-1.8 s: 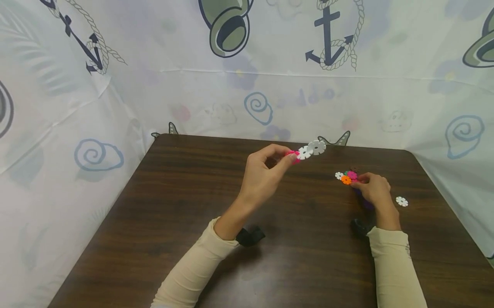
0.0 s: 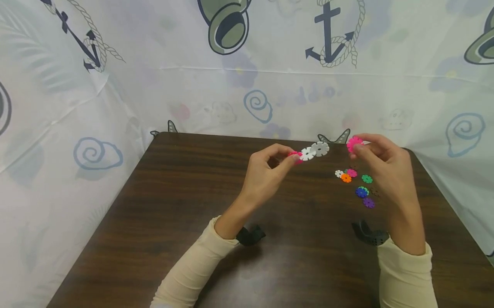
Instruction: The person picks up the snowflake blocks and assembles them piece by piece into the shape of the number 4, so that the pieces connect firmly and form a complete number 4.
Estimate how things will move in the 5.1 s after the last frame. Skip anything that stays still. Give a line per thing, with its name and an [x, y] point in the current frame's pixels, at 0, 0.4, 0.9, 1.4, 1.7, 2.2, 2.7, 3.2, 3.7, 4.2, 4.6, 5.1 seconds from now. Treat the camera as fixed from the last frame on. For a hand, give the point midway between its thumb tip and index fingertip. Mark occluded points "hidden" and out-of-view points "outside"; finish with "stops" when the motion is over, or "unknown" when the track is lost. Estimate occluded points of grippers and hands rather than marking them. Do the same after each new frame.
chain of brown, white, pink and grey snowflake blocks: [297, 157] [299, 157] [299, 158] [300, 158] [304, 159] [304, 159] [306, 174] [302, 176] [294, 176] stops
pink snowflake block: [355, 145] [354, 142] [342, 146] [339, 149] [341, 149] [338, 149] [333, 152] [326, 151] [320, 152] [317, 154] stops
left hand: [291, 157] [292, 158] [294, 159] [297, 161] [300, 163] [299, 162] [301, 167] [301, 164] [293, 163] [298, 165] stops
right hand: [348, 142] [350, 138] [339, 142] [333, 145] [334, 145] [331, 145] [327, 145] [338, 143] [382, 154] [373, 175] [364, 179] [359, 180]

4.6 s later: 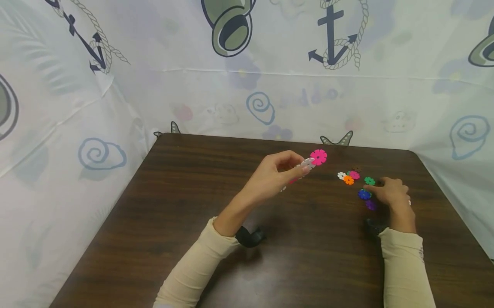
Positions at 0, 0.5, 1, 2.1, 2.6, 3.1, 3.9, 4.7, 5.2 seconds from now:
chain of brown, white, pink and grey snowflake blocks: [294, 180] [294, 180] [295, 182] [297, 183] [305, 168] [305, 164] [305, 165] [299, 164] [297, 171]
pink snowflake block: [319, 157] [320, 158] [321, 160] [321, 160] [318, 159] [316, 159] [317, 160] [310, 161] [310, 170]
green snowflake block: [370, 181] [363, 182] [360, 183] [359, 180] [356, 157] [350, 148] [333, 152] [322, 155] [321, 167]
right hand: [367, 182] [362, 183] [361, 185] [356, 178] [351, 154] [346, 145] [331, 150] [318, 154] [317, 166]

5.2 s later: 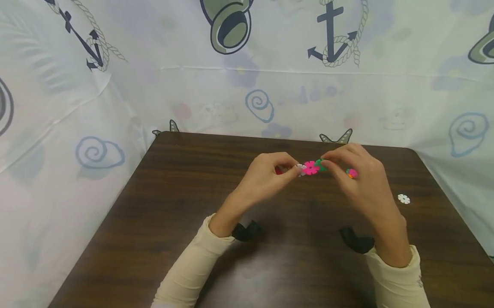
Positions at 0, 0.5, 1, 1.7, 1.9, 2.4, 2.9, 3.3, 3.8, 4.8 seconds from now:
chain of brown, white, pink and grey snowflake blocks: [296, 169] [292, 170] [274, 162] [298, 133] [301, 126] [284, 118] [276, 121] [270, 120] [261, 115] [261, 115]
pink snowflake block: [310, 168] [305, 170] [307, 164] [335, 149] [334, 148] [307, 149] [294, 153] [290, 149] [284, 145] [284, 145]
green snowflake block: [320, 165] [315, 170] [318, 165] [346, 154] [343, 154] [311, 157] [301, 158] [298, 156] [291, 151] [292, 151]
left hand: [293, 170] [290, 167] [285, 155] [239, 125] [256, 136] [287, 155] [289, 160] [285, 157] [277, 152] [278, 152]
right hand: [316, 164] [312, 168] [316, 163] [346, 153] [342, 154] [311, 159] [297, 163] [315, 150] [362, 135] [354, 171]

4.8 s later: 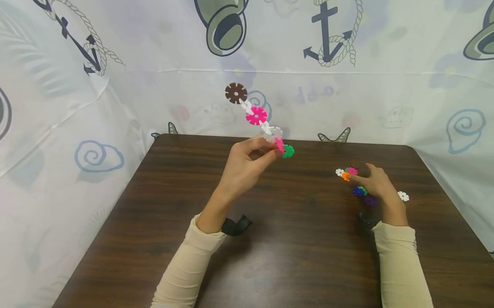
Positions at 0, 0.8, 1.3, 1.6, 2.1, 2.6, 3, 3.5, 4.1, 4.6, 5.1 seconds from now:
chain of brown, white, pink and grey snowflake blocks: [256, 115] [259, 117] [262, 118] [262, 118] [262, 119] [262, 120] [260, 118] [264, 122] [279, 129] [288, 136] [290, 141]
pink snowflake block: [280, 145] [282, 147] [283, 148] [283, 147] [284, 149] [283, 149] [281, 147] [286, 150] [297, 156] [303, 161] [304, 161]
green snowflake block: [288, 151] [289, 154] [291, 154] [292, 155] [291, 156] [292, 155] [289, 153] [293, 156] [305, 163] [309, 166] [309, 165]
green snowflake block: [347, 170] [345, 175] [344, 175] [348, 175] [346, 174] [342, 156] [343, 145] [341, 142] [327, 150] [313, 156] [312, 156]
left hand: [274, 152] [275, 154] [278, 155] [278, 155] [278, 155] [277, 155] [277, 154] [280, 155] [292, 162] [295, 166] [297, 163]
right hand: [352, 169] [341, 175] [339, 174] [342, 177] [344, 177] [341, 157] [342, 144] [342, 139] [327, 145] [315, 150] [312, 152]

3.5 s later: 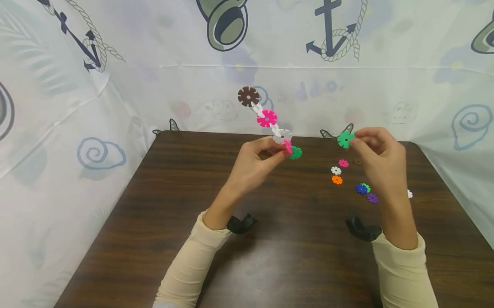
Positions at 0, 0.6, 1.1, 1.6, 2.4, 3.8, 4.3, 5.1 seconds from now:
chain of brown, white, pink and grey snowflake blocks: [267, 119] [282, 126] [291, 134] [293, 138] [279, 124] [279, 125] stops
pink snowflake block: [289, 147] [300, 154] [306, 158] [307, 159] [299, 149] [300, 149] [300, 149] [298, 153]
green snowflake block: [296, 153] [308, 160] [312, 164] [313, 162] [306, 155] [307, 154] [307, 154] [305, 158]
green snowflake block: [346, 139] [332, 149] [318, 155] [316, 155] [311, 146] [312, 145] [312, 146] [310, 149]
left hand: [282, 153] [295, 160] [298, 164] [300, 160] [293, 155] [295, 155] [295, 155] [292, 158]
right hand: [346, 136] [330, 142] [318, 147] [315, 150] [347, 133] [336, 174] [330, 178] [332, 176]

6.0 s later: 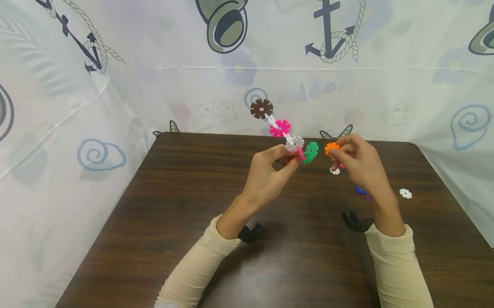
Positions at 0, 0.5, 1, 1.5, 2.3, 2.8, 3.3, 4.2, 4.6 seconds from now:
chain of brown, white, pink and grey snowflake blocks: [280, 128] [287, 131] [292, 131] [291, 129] [291, 130] [285, 125] [281, 123] stops
orange snowflake block: [332, 149] [342, 140] [337, 141] [332, 146] [322, 149] [321, 145] stops
right hand: [325, 148] [335, 139] [331, 140] [325, 145] [318, 148] [339, 137] [377, 138] [376, 181] [372, 182]

